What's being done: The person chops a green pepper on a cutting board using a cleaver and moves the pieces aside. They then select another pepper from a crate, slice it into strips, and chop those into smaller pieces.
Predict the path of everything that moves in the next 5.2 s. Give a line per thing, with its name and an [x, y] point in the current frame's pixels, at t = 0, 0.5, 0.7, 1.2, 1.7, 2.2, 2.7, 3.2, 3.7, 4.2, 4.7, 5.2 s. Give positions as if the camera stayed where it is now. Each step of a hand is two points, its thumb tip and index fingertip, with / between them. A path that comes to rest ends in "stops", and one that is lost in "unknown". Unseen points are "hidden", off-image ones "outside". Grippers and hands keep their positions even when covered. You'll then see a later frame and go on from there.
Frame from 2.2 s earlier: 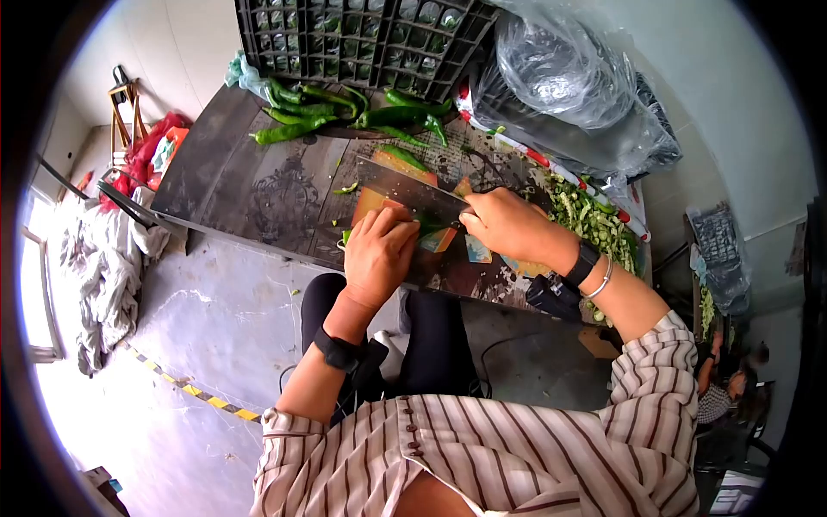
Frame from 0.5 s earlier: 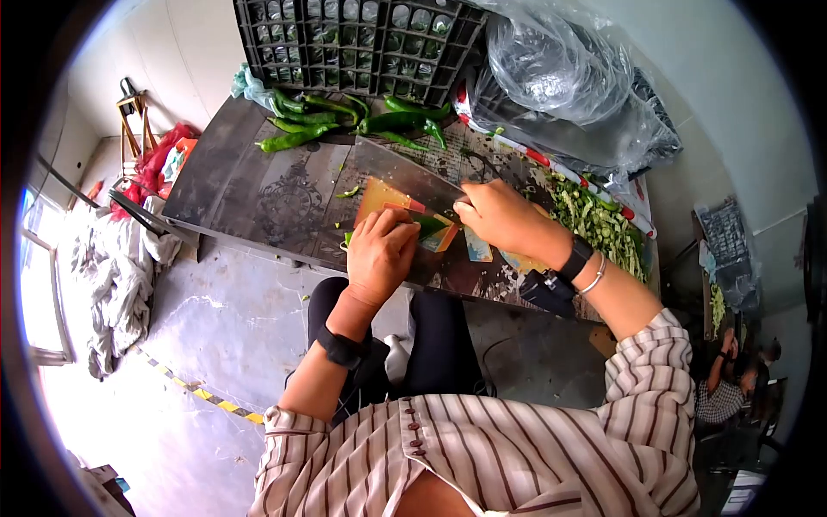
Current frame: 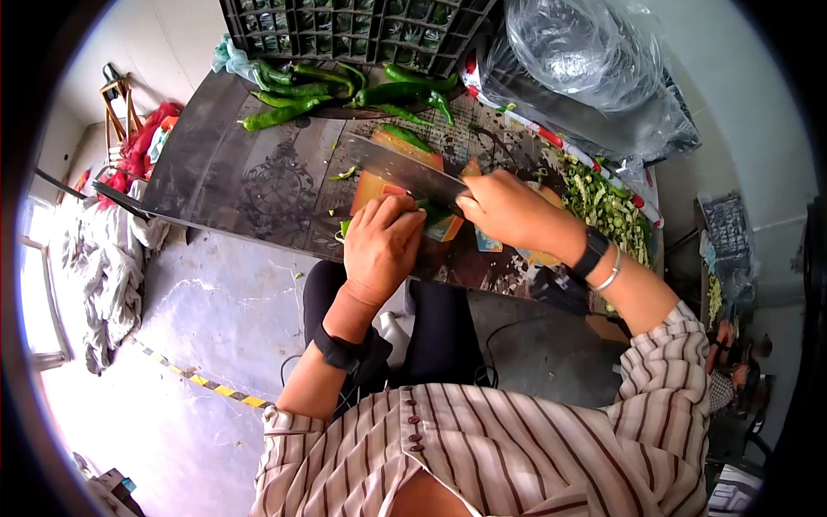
steel cleaver with red handle: [404, 171] [415, 169] [414, 181] [396, 175] [434, 146] [417, 180] [407, 178] [408, 164] [391, 169] [408, 182] [393, 179] [403, 170]
right hand: [461, 199]/[474, 200] [473, 195]/[489, 200] [475, 208]/[488, 208] [458, 196]/[472, 197] [491, 179]/[500, 181] [473, 207]/[486, 210] [464, 204]/[479, 208] [464, 195]/[479, 196] [446, 195]/[461, 197] [467, 212]/[481, 215] [444, 206]/[461, 205] [460, 199]/[474, 202]

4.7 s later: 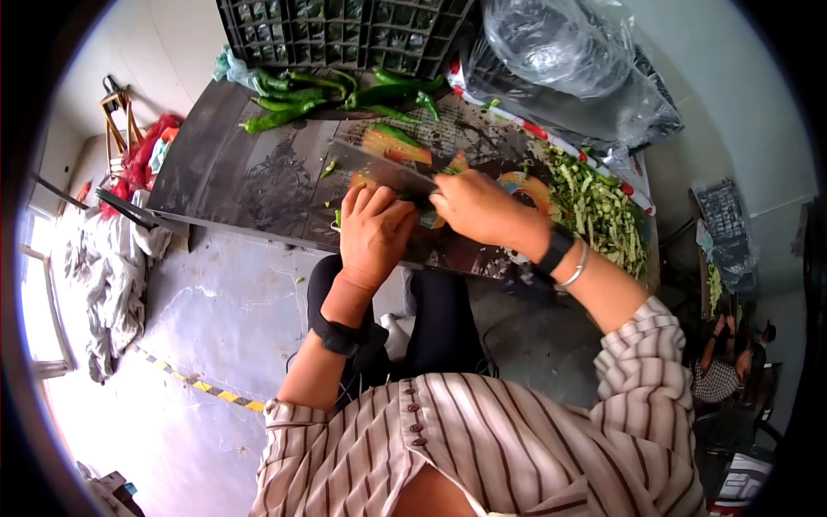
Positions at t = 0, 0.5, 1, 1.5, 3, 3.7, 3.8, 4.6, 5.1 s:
steel cleaver with red handle: [382, 171] [391, 160] [384, 163] [504, 148] [490, 210] [556, 221] [627, 158] [538, 223] [529, 218]
bunch of chopped green pepper pieces: [439, 182] [439, 182] [439, 182] [439, 182] [488, 170] [558, 174] [632, 108] hidden hidden
left hand: [412, 211]/[412, 205] [406, 212]/[408, 204] [407, 210]/[408, 206] [407, 208]/[408, 202] [472, 177]/[472, 160] [300, 162]/[297, 142] [302, 163]/[297, 142] [299, 167]/[298, 150] [314, 172]/[308, 149]
right hand: [431, 193]/[448, 192] [445, 184]/[459, 188] [431, 190]/[447, 189] [514, 193]/[517, 206] [495, 246]/[497, 253] [570, 259]/[572, 278] [641, 197]/[640, 227] [539, 258]/[538, 267] [531, 257]/[530, 263]

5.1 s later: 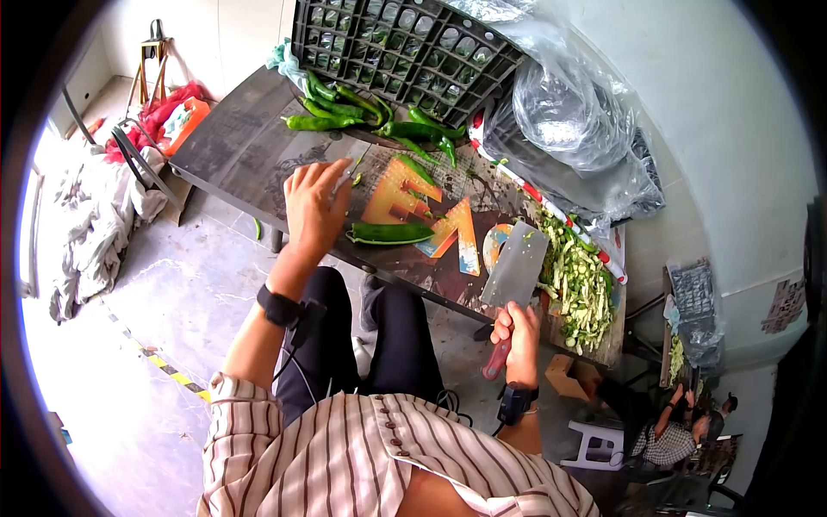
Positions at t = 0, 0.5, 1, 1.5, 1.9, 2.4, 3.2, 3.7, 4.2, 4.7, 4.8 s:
steel cleaver with red handle: [516, 265] [538, 234] [419, 191] [407, 200] [392, 185] [412, 200] [412, 194] [392, 187] [413, 196] [402, 196] [401, 198]
left hand: [347, 181]/[349, 159] [402, 248]/[410, 224] [403, 247]/[409, 232] stops
right hand: [511, 299]/[510, 304] [525, 278]/[525, 286] [460, 227]/[469, 233] [451, 229]/[461, 234] [431, 218]/[442, 223] [453, 232]/[465, 238] [455, 229]/[465, 236] [431, 220]/[441, 224] [455, 233]/[467, 240] [444, 232]/[456, 235] [444, 232]/[455, 234]

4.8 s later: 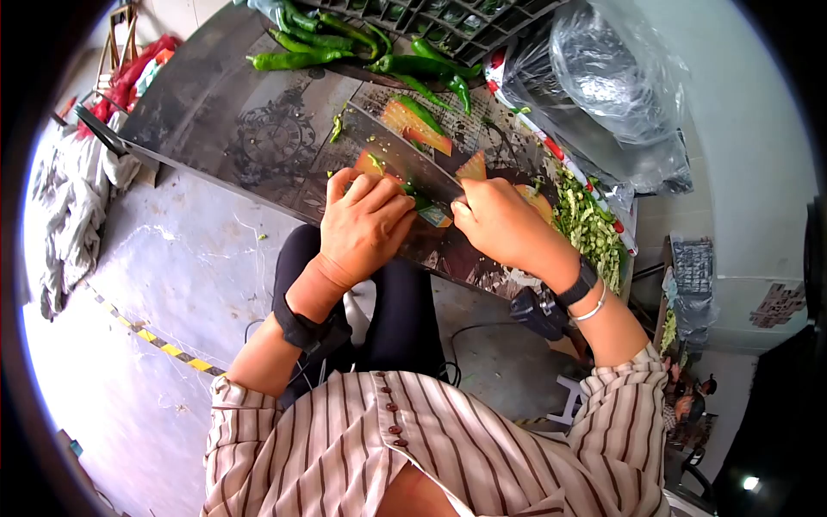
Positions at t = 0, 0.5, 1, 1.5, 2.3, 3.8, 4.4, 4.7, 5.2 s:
steel cleaver with red handle: [402, 155] [389, 142] [521, 138] [531, 200] [534, 217] [459, 174] [423, 163] [419, 157] [419, 158]
left hand: [409, 212]/[409, 202] [408, 212]/[409, 201] [403, 185]/[421, 170] [374, 156]/[380, 155] [316, 120]/[324, 120] [406, 214]/[417, 198] [404, 214]/[409, 200] [404, 213]/[408, 200] [389, 217]/[395, 194]
right hand: [457, 201]/[469, 203] [438, 189]/[450, 192] [517, 197]/[518, 211] [519, 252]/[519, 261] [519, 268]/[515, 276] [487, 237]/[499, 243] [468, 220]/[480, 220] [469, 212]/[481, 214] [466, 213]/[479, 216]

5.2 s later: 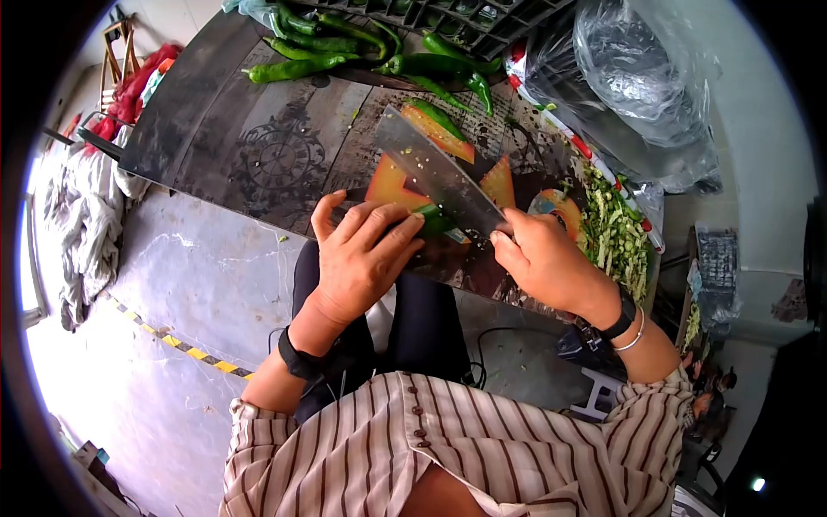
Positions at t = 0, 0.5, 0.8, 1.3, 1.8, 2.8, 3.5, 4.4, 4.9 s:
steel cleaver with red handle: [439, 173] [439, 176] [433, 181] [429, 176] [403, 147] [429, 175] [423, 141] [408, 176] [412, 178]
right hand: [492, 234]/[506, 235] [497, 244]/[510, 241] [493, 242]/[505, 239] [487, 234]/[504, 235] [458, 204]/[475, 208] [484, 236]/[496, 237] [475, 199]/[491, 208] [467, 223]/[485, 223] [470, 225]/[486, 225]

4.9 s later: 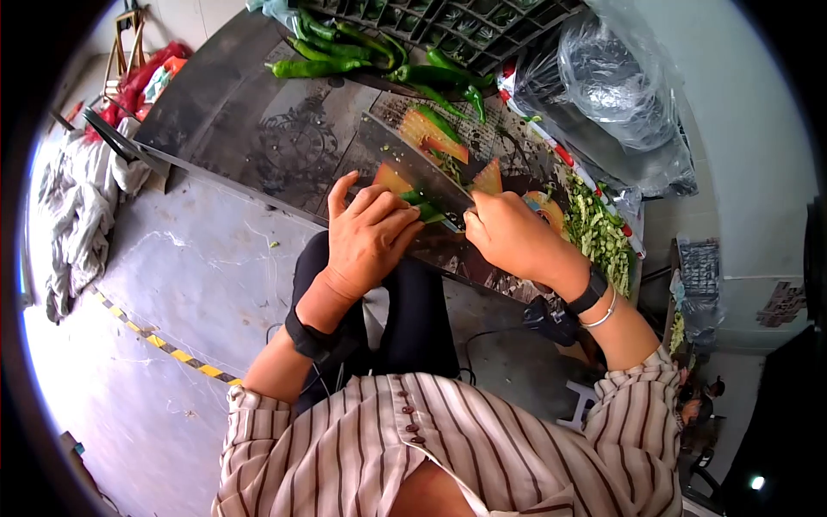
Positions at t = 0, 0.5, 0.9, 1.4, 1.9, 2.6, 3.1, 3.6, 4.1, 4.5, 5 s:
steel cleaver with red handle: [416, 168] [418, 166] [413, 161] [455, 125] [451, 152] [477, 175] [497, 204] [495, 207] [488, 206] [471, 208] [464, 202]
left hand: [414, 221]/[415, 209] [417, 223]/[418, 209] [419, 221]/[418, 210] [417, 220]/[417, 206] [416, 221]/[418, 202] [410, 219]/[420, 186] [412, 209]/[418, 182] [410, 217]/[420, 197] [415, 212]/[420, 193] [413, 217]/[419, 199] [410, 217]/[416, 203]
right hand: [467, 210]/[480, 212] [465, 217]/[477, 219] [457, 210]/[468, 212] [484, 183]/[491, 193] [485, 214]/[493, 223] [498, 236]/[504, 247] [508, 264]/[509, 276] [506, 268]/[506, 279] [503, 267]/[506, 280] [502, 263]/[514, 269] [502, 256]/[516, 261]

